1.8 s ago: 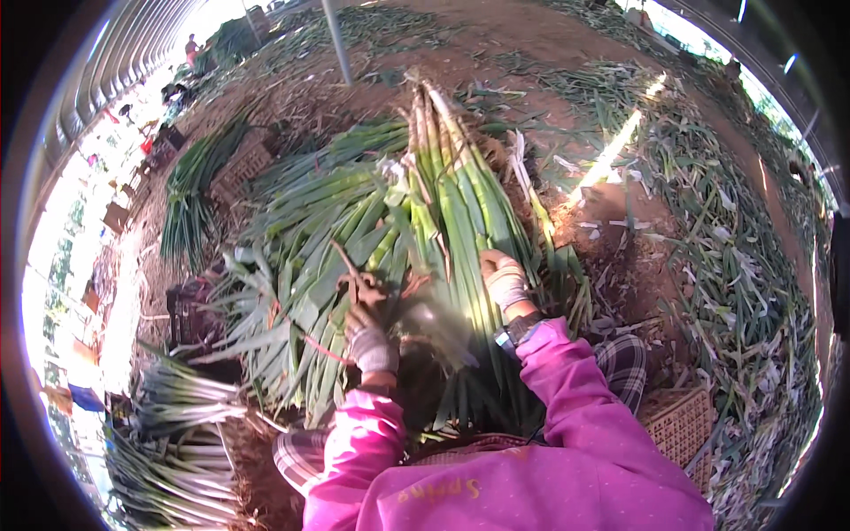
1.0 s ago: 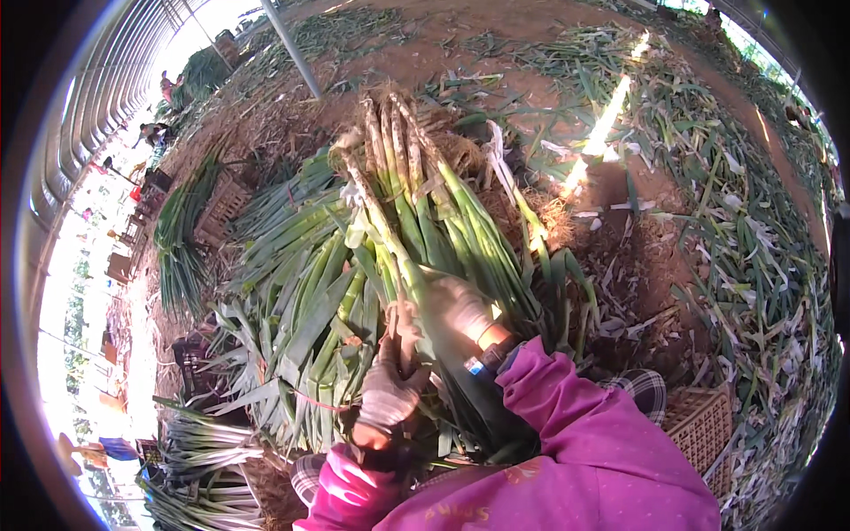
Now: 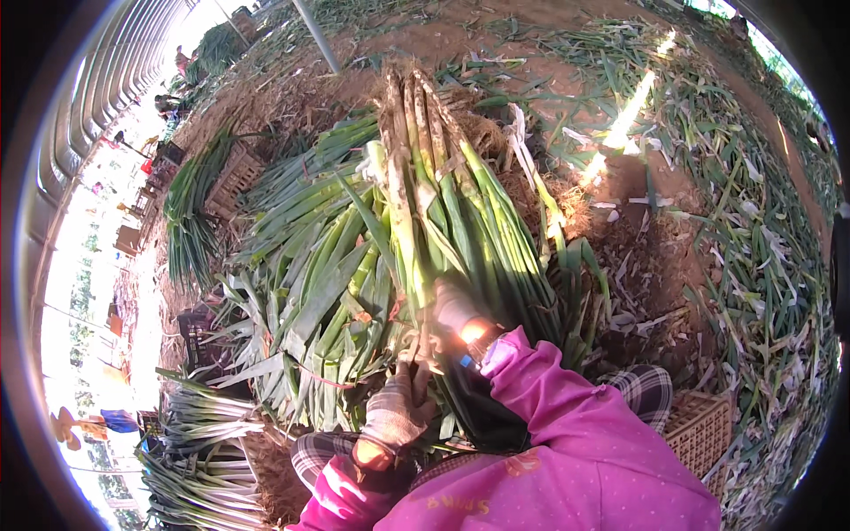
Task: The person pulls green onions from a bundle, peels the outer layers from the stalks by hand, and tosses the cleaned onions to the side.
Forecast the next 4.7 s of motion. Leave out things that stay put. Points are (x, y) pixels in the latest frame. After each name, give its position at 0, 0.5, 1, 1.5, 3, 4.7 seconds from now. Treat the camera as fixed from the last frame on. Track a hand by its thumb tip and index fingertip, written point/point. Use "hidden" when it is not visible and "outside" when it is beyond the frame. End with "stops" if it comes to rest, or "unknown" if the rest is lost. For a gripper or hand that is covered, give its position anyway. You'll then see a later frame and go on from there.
air blow gun with hose: (421, 356) (406, 256) (402, 229) (406, 232) (437, 245) (413, 322)
green onion: (413, 272) (435, 290) (444, 305) (454, 317) (515, 197) (461, 290)
left hand: (427, 391)/(402, 359) (415, 289)/(396, 265) (404, 256)/(390, 233) (417, 265)/(403, 239) (469, 279)/(439, 245) (452, 346)/(426, 312)
right hand: (423, 305)/(434, 283) (438, 343)/(455, 311) (453, 366)/(465, 336) (462, 380)/(473, 347) (506, 203)/(515, 192) (478, 299)/(480, 288)

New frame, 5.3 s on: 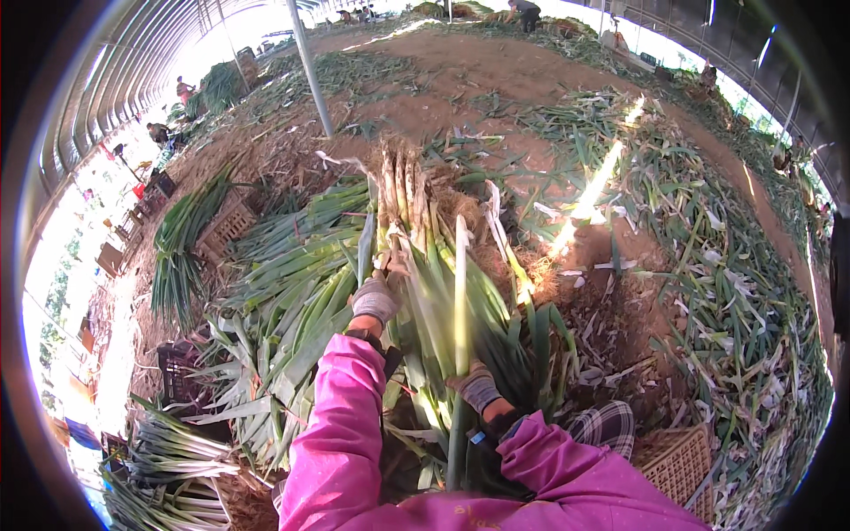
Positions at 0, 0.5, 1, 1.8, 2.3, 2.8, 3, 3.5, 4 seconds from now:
air blow gun with hose: (390, 265) (399, 270) (455, 362) (411, 314) (400, 304) (438, 334) (447, 299) (482, 279) (453, 299)
green onion: (462, 348) (471, 353) (524, 345) (497, 275) (456, 267) (477, 272) (485, 274) (524, 312) (493, 352)
green onion: (434, 332) (446, 331) (503, 334) (484, 271) (443, 261) (465, 268) (473, 270) (511, 307) (480, 348)
green onion: hidden hidden hidden hidden hidden (447, 268) (459, 263) (504, 283) (463, 333)
left hand: (401, 284)/(382, 278) (411, 303)/(401, 276) (439, 407)/(441, 369) (428, 338)/(405, 310) (396, 338)/(378, 303) (440, 353)/(426, 319) (427, 323)/(412, 293) (445, 303)/(432, 277) (454, 317)/(436, 300)
right hand: (448, 377)/(463, 363) (453, 381)/(472, 363) (505, 368)/(508, 355) (475, 290)/(471, 286) (435, 279)/(444, 278) (455, 278)/(460, 278) (446, 286)/(452, 287) (464, 343)/(468, 336) (469, 374)/(472, 368)

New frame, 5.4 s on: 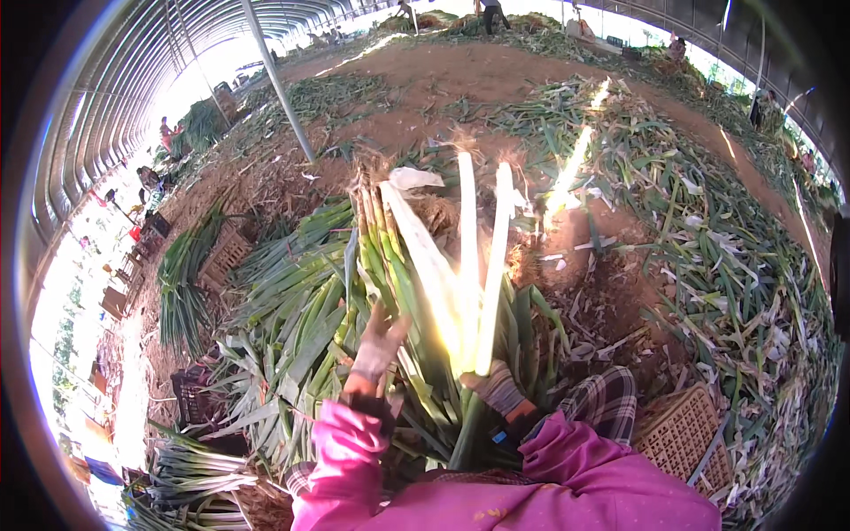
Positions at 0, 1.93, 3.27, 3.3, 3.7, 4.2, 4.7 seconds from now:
air blow gun with hose: hidden (424, 353) (418, 416) (423, 411) (418, 395) (409, 332) (379, 277)
green onion: (486, 345) (157, 489) hidden hidden hidden hidden hidden
green onion: (469, 332) (161, 495) hidden hidden hidden hidden hidden
green onion: (449, 325) (163, 500) hidden hidden hidden hidden hidden
green onion: hidden hidden (425, 332) (431, 329) (431, 313) (433, 313) (438, 340)
left hand: (384, 328)/(359, 302) (116, 469)/(105, 458) (420, 431)/(396, 404) (424, 423)/(399, 396) (419, 409)/(396, 378) (412, 355)/(392, 335) (390, 284)/(374, 275)
right hand: (445, 376)/(445, 368) (572, 241)/(572, 222) (442, 349)/(442, 357) (446, 346)/(447, 354) (438, 349)/(440, 330) (447, 345)/(451, 328) (459, 372)/(462, 356)

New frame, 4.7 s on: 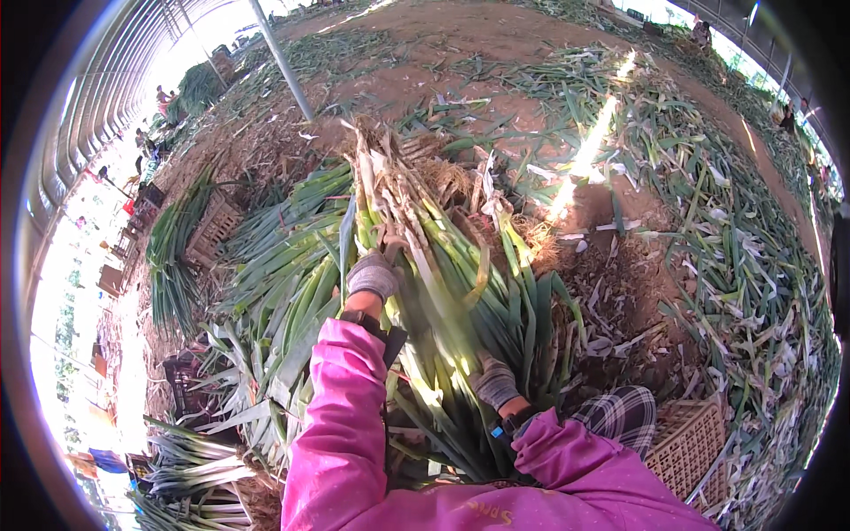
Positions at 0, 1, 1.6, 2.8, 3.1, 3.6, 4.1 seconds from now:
air blow gun with hose: (390, 255) (428, 370) (429, 372) (421, 264) (430, 288) (432, 325) (398, 283)
green onion: (454, 332) (490, 326) (454, 315) (484, 315) (494, 309) (600, 242) (451, 243)
green onion: hidden (444, 301) (437, 303) (468, 313) (476, 315) (589, 242) (436, 240)
left hand: (404, 271)/(385, 258) (439, 414)/(419, 388) (428, 405)/(422, 382) (429, 286)/(412, 271) (436, 322)/(423, 303) (435, 356)/(417, 323) (411, 315)/(390, 285)
right hand: (476, 370)/(480, 351) (480, 347)/(486, 333) (458, 323)/(431, 327) (475, 357)/(489, 347) (482, 360)/(498, 348) (565, 268)/(563, 262) (443, 258)/(443, 260)

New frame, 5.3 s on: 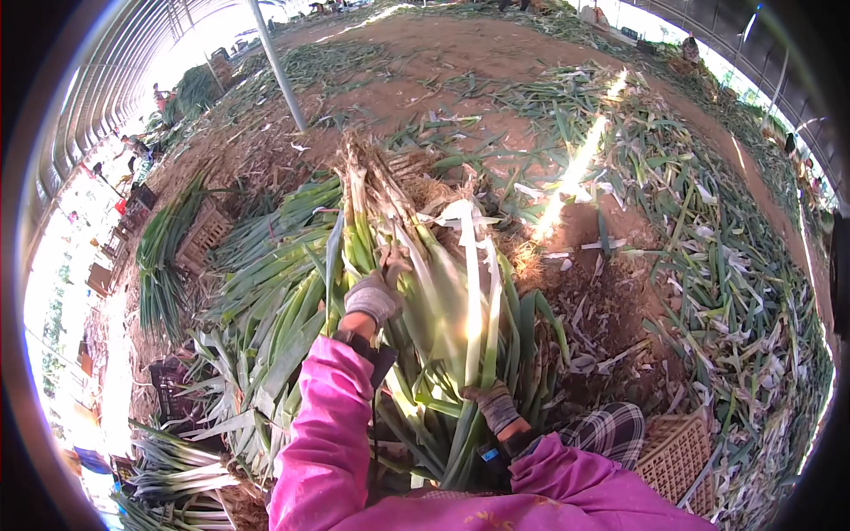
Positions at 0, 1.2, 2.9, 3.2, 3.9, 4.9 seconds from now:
air blow gun with hose: (392, 269) hidden (348, 436) (348, 436) (362, 369) (390, 423)
green onion: (490, 356) (481, 372) hidden hidden hidden hidden
green onion: (473, 348) (456, 370) hidden hidden hidden hidden
green onion: (445, 325) (430, 353) hidden hidden hidden hidden
green onion: hidden hidden hidden hidden (383, 322) (409, 334)
left hand: (392, 290)/(380, 279) (421, 308)/(419, 293) unknown
right hand: (457, 388)/(463, 382) (449, 430)/(458, 413) (502, 307)/(514, 268) (478, 322)/(489, 291) (388, 331)/(387, 326) (443, 382)/(432, 374)

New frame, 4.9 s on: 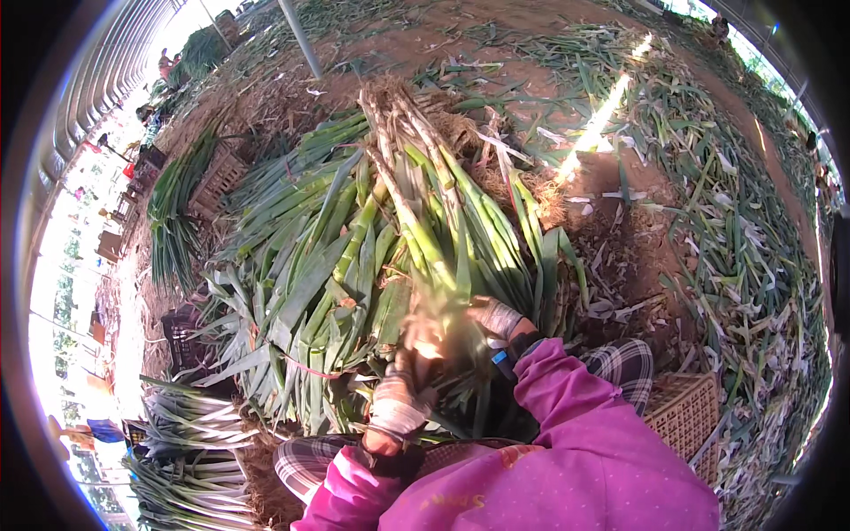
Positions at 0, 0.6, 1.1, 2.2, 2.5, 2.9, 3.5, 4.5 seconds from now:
air blow gun with hose: (420, 345) (449, 337) (438, 345) (387, 223) (409, 267) (413, 304) (419, 253) (423, 238)
green onion: (436, 263) (460, 245) (458, 257) (462, 302) (470, 292) (589, 242) (468, 214) (474, 330)
green onion: hidden hidden hidden hidden hidden (414, 224) (441, 202) (459, 328)
left hand: (429, 387)/(402, 343) (442, 378)/(425, 330) (447, 391)/(424, 342) (411, 261)/(386, 236) (412, 296)/(396, 269) (421, 335)/(399, 299) (399, 301)/(386, 265) (437, 269)/(420, 252)
right hand: (468, 315)/(457, 306) (476, 268)/(478, 251) (466, 284)/(477, 266) (468, 337)/(476, 323) (472, 321)/(479, 309) (564, 262)/(569, 256) (430, 234)/(435, 226) (466, 366)/(478, 348)

